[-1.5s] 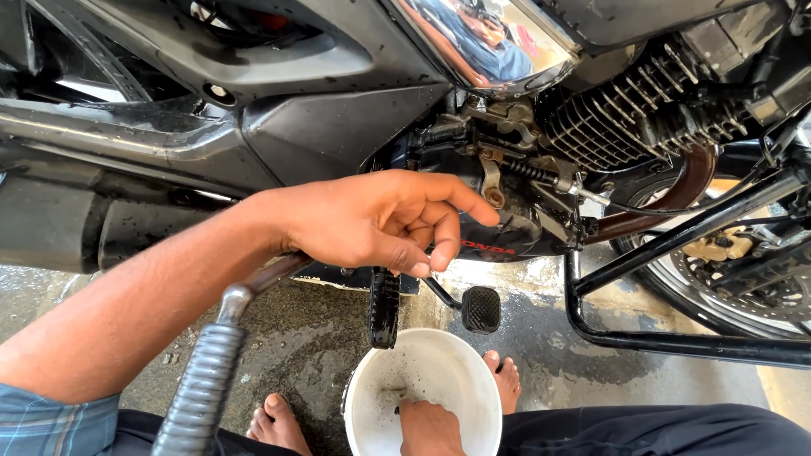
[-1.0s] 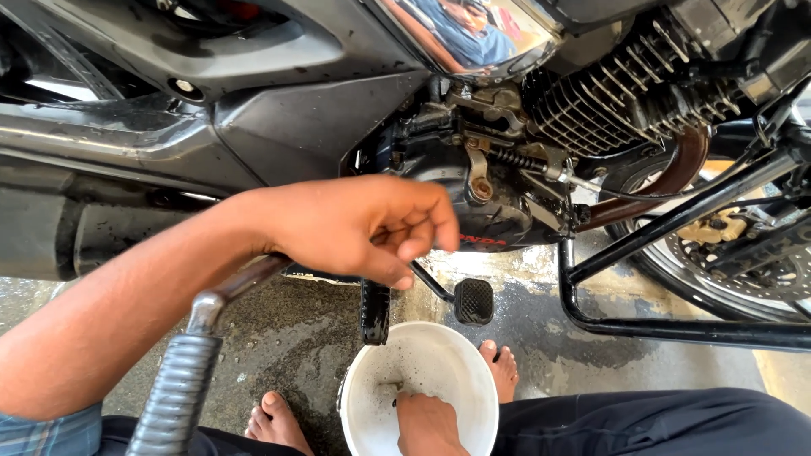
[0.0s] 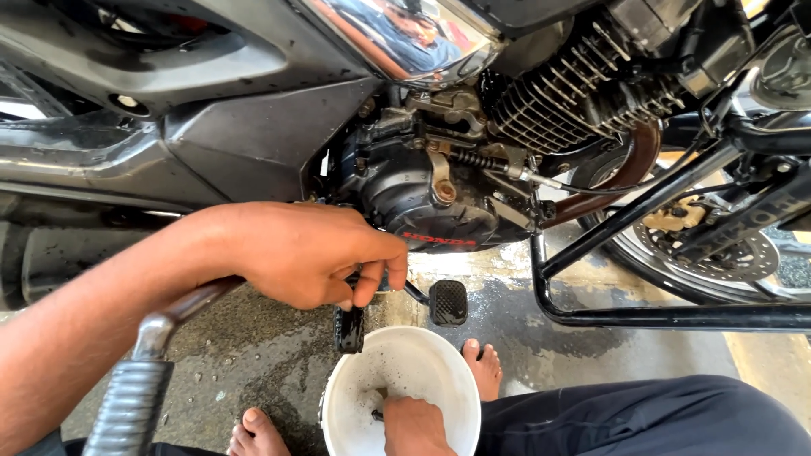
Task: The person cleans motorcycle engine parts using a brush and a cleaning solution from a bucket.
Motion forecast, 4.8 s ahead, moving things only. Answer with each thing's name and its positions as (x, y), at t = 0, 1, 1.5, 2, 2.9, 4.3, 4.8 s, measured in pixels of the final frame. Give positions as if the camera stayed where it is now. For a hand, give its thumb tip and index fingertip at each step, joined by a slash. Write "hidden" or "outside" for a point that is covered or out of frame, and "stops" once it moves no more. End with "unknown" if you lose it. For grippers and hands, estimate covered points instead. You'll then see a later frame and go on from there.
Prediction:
left hand: (343, 300)/(391, 288) (346, 324)/(389, 280) (344, 326)/(392, 280) (344, 322)/(398, 271) (347, 320)/(393, 280) (342, 306)/(382, 282) (342, 310)/(385, 281)
right hand: (400, 432)/(397, 420) (384, 437)/(393, 415) (383, 439)/(393, 415) (400, 442)/(399, 423) (396, 430)/(400, 420) (395, 439)/(400, 418) (395, 438)/(400, 420)

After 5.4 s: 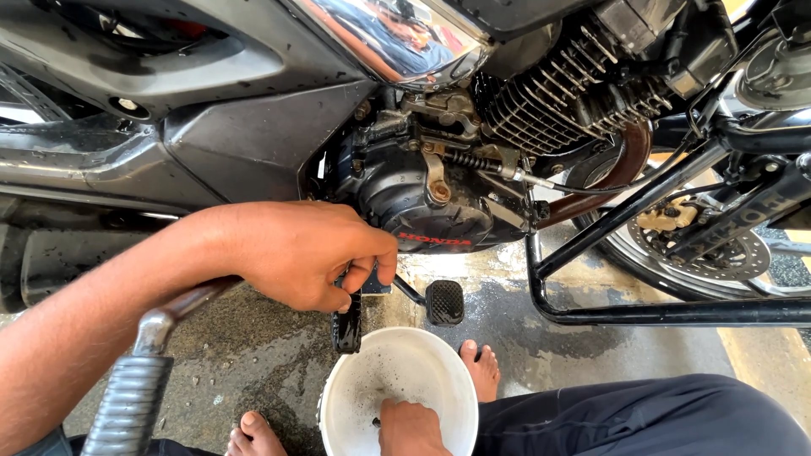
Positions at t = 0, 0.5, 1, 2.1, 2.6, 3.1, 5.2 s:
long grey cleaning brush with black bristles: (376, 422) (376, 422) (405, 410) (640, 86) (637, 132) (630, 96) (519, 407)
left hand: (339, 308)/(382, 280) (342, 308)/(383, 282) (345, 307)/(382, 283) (351, 319)/(385, 284) (353, 314)/(382, 279) (353, 318)/(378, 281) (358, 301)/(383, 273)
right hand: (389, 435)/(396, 414) (386, 439)/(395, 417) (434, 407)/(439, 408) (667, 152)/(677, 101) (696, 235)/(697, 156) (671, 199)/(685, 120) (584, 443)/(588, 420)

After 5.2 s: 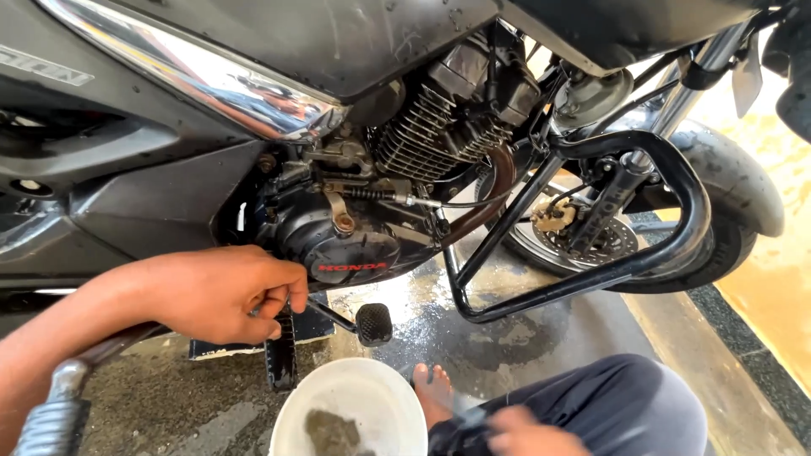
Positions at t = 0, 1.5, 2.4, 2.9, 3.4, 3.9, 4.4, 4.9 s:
long grey cleaning brush with black bristles: (466, 413) (523, 157) (500, 161) (456, 203) (398, 387) (345, 439) (543, 230) (481, 147)
left hand: (274, 336)/(296, 309) (271, 335)/(295, 309) (269, 340)/(293, 313) (270, 338)/(298, 312) (264, 330)/(290, 308) (267, 324)/(286, 306) (264, 320)/(283, 307) (260, 318)/(284, 304)
right hand: (524, 431)/(526, 410) (536, 194)/(536, 171) (502, 179)/(503, 156) (471, 256)/(471, 222) (434, 442)/(416, 379) (378, 447)/(379, 446) (585, 296)/(577, 257) (542, 157)/(519, 134)

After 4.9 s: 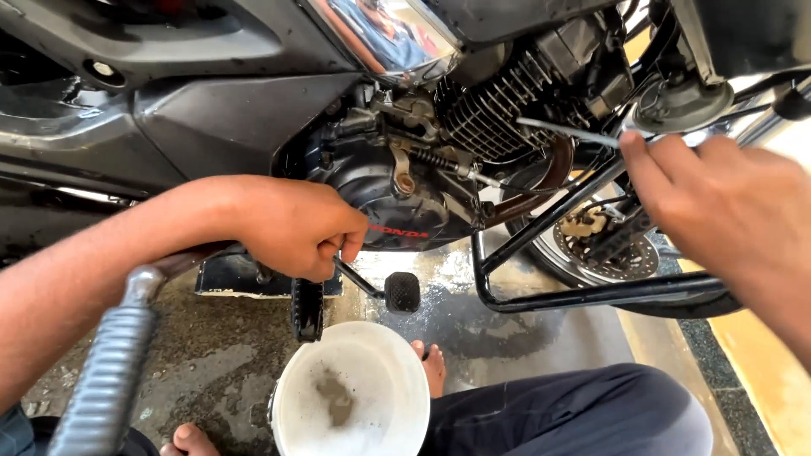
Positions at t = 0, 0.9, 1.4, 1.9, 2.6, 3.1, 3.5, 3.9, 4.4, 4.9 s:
long grey cleaning brush with black bristles: (588, 136) (549, 146) (536, 161) (544, 146) (545, 144) (413, 322) (357, 397) (489, 358) (556, 151) (542, 157)
right hand: (656, 159)/(635, 129) (580, 218)/(587, 167) (555, 240)/(560, 180) (564, 224)/(569, 167) (570, 230)/(577, 171) unknown

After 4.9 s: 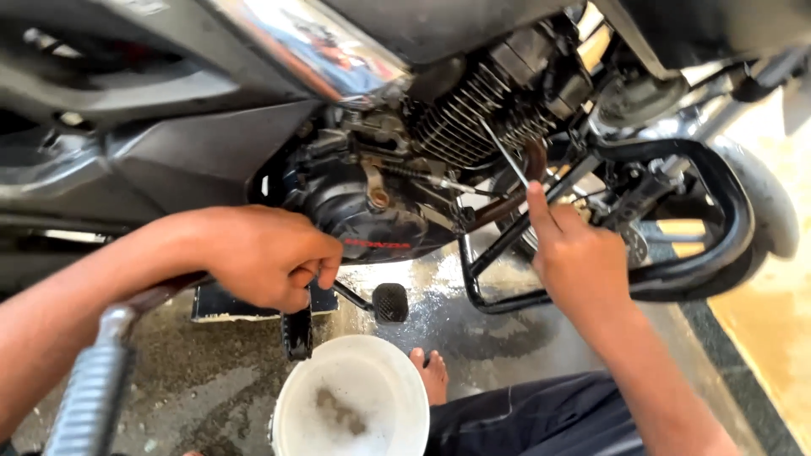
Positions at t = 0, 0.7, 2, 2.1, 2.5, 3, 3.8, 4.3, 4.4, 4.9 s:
long grey cleaning brush with black bristles: (512, 162) (346, 410) (555, 211) (560, 201) (577, 183) (586, 160) (565, 156) (563, 170) (563, 179) (560, 219)
left hand: (301, 305)/(321, 281) (302, 301)/(327, 280) (303, 308)/(325, 289) (311, 306)/(331, 281) (313, 301)/(331, 279) (315, 304)/(334, 281) (283, 308)/(305, 289) (271, 304)/(291, 276) (270, 307)/(294, 277) (256, 295)/(274, 266)
right hand: (551, 257)/(542, 193) (416, 356)/(427, 346) (544, 259)/(563, 229) (548, 249)/(556, 224) (593, 216)/(580, 207) (601, 183)/(598, 178) (576, 174)/(555, 176) (537, 205)/(552, 185) (533, 217)/(561, 196) (539, 281)/(559, 248)

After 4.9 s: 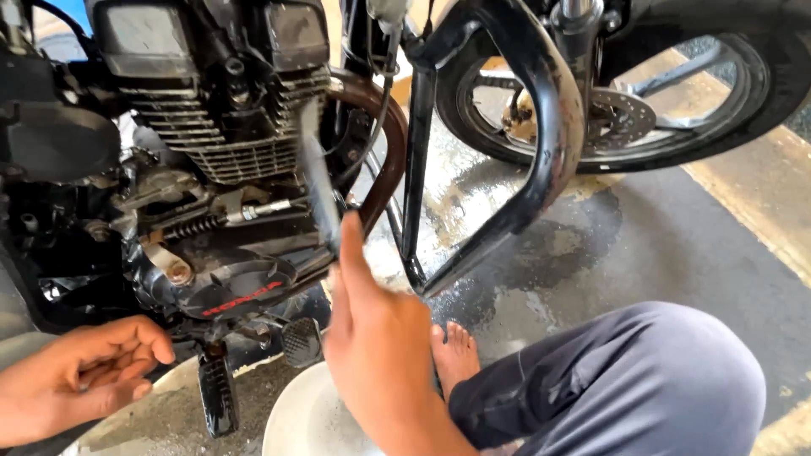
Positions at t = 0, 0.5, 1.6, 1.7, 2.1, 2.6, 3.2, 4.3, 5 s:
long grey cleaning brush with black bristles: (323, 190) hidden (240, 146) (297, 140) (253, 139) (278, 166) (279, 158) (265, 199) (294, 165)
left hand: (144, 393)/(156, 356) (157, 395)/(169, 368) (133, 392)/(152, 361) (137, 391)/(154, 361) (139, 392)/(159, 361) (133, 397)/(156, 368) (135, 393)/(158, 361) (116, 402)/(141, 371) (117, 405)/(143, 372)
right hand: (331, 277)/(347, 221) (353, 452)/(353, 451) (248, 246)/(268, 187) (285, 209)/(308, 155) (258, 227)/(277, 175) (261, 243)/(293, 192) (263, 241)/(294, 191) (275, 269)/(298, 215) (323, 195)/(311, 177)

